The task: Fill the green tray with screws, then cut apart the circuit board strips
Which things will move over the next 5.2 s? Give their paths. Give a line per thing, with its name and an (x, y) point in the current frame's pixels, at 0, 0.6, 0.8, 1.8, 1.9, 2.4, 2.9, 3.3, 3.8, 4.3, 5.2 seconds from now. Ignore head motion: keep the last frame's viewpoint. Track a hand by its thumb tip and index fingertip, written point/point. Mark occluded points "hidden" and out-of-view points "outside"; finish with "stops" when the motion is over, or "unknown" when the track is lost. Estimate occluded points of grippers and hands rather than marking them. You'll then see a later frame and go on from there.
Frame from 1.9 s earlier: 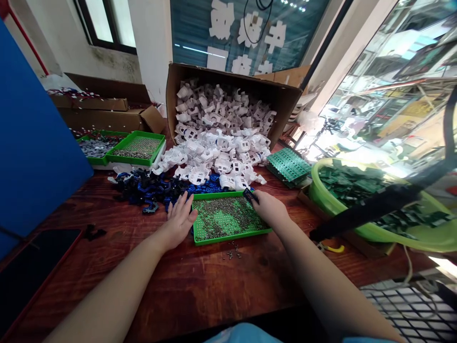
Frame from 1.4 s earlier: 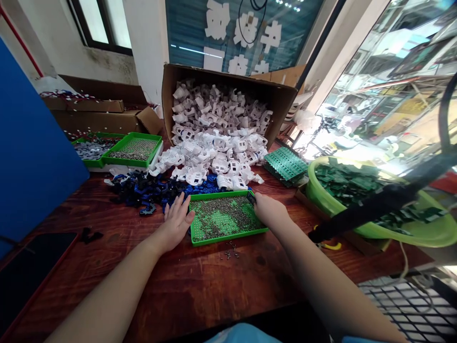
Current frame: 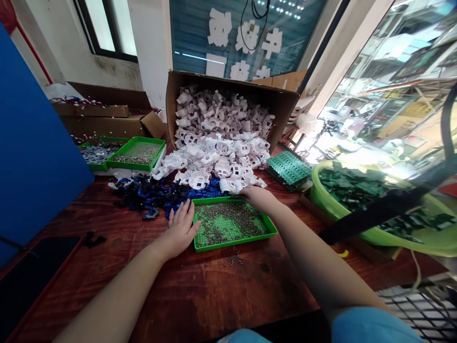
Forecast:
small black scraper card: (243, 195) (243, 196) (242, 197) (246, 203) (248, 204) (250, 207) (251, 207) (251, 205) (252, 205) (257, 216) (252, 214)
right hand: (243, 196)/(240, 196) (245, 199)/(243, 200) (246, 199)/(244, 198) (256, 205)/(251, 205) (258, 208)/(253, 208) (259, 209)/(256, 209) (260, 209)/(257, 209) (257, 207)/(254, 207) (257, 207)/(253, 205) (262, 214)/(259, 212) (257, 219)/(255, 219)

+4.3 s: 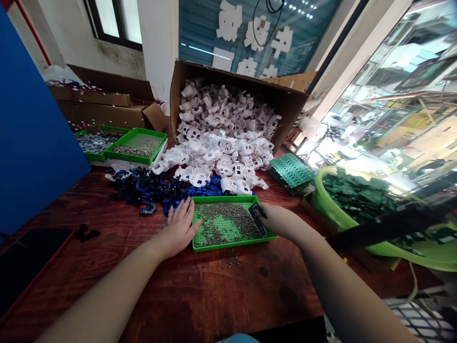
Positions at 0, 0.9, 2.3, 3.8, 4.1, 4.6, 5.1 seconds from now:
small black scraper card: (258, 218) (253, 215) (238, 204) (231, 203) (219, 202) (235, 204) (228, 220)
pile of small metal screws: (231, 219) (230, 218) (224, 219) (221, 220) (215, 224) (214, 227) (212, 228)
left hand: (202, 221)/(194, 202) (202, 221)/(195, 202) (201, 221)/(194, 203) (202, 221)/(194, 202) (203, 225)/(195, 201) (206, 254)/(194, 201) (206, 252)/(194, 202)
right hand: (263, 216)/(260, 213) (258, 221)/(256, 220) (244, 207)/(242, 206) (235, 206)/(232, 205) (223, 206)/(220, 204) (236, 203)/(237, 204) (231, 220)/(235, 225)

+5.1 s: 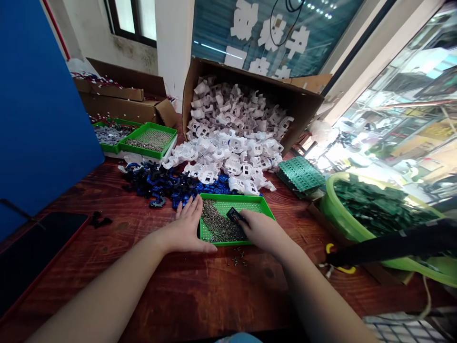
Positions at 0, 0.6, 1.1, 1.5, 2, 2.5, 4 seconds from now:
small black scraper card: (236, 218) (251, 221) (221, 216) (234, 201) (221, 203) (208, 201) (268, 220)
pile of small metal screws: (220, 225) (219, 225) (212, 223) (211, 223) (210, 223) (210, 225) (209, 227)
right hand: (240, 219)/(243, 224) (255, 223)/(256, 225) (225, 222)/(221, 211) (238, 206)/(236, 202) (226, 204)/(224, 202) (214, 204)/(213, 202) (273, 217)/(268, 204)

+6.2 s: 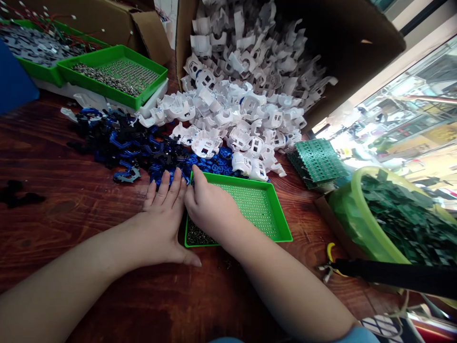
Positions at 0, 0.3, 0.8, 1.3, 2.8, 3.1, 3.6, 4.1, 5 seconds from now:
small black scraper card: (191, 181) (192, 195) hidden hidden hidden hidden hidden hidden hidden
left hand: (201, 261)/(188, 177) (204, 269)/(188, 173) (206, 272)/(199, 178) (205, 268)/(199, 178) (203, 264)/(198, 177) unknown
right hand: (183, 184)/(194, 166) (226, 203)/(224, 202) (230, 236)/(229, 236) (245, 221)/(240, 223) (226, 232)/(221, 230) (232, 229)/(228, 226) (228, 223)/(228, 224) (262, 202)/(261, 199) (265, 191)/(265, 190)

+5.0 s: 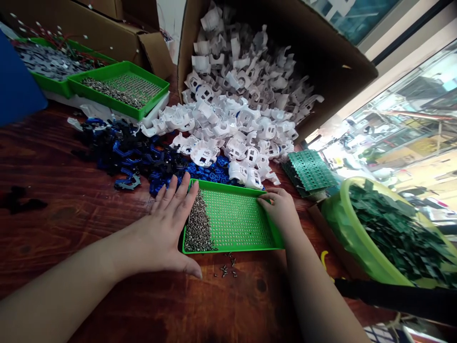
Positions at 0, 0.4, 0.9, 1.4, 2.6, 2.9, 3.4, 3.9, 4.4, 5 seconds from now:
right hand: (260, 199)/(260, 198) (262, 201)/(259, 198) (262, 201)/(258, 198) (264, 205)/(261, 203) (258, 213)/(257, 209) (261, 226)/(260, 225) (253, 219)/(250, 217) (253, 226)/(253, 228) (255, 232)/(253, 236) (229, 244)/(226, 240)

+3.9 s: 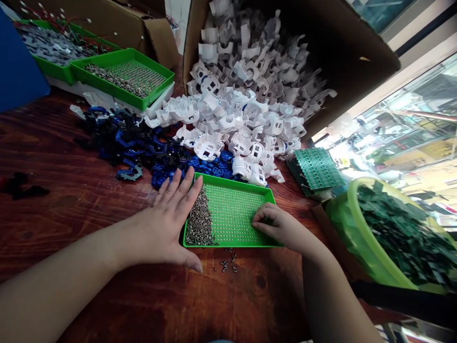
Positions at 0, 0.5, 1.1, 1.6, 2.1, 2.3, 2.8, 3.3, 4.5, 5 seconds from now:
right hand: (255, 223)/(255, 225) (257, 229)/(255, 233) (231, 240)/(228, 235) (221, 236)/(218, 236) (271, 208)/(265, 205) (271, 212)/(267, 210) (262, 216)/(262, 218) (268, 221)/(264, 220) (208, 236)/(205, 217) (208, 223)/(207, 224)

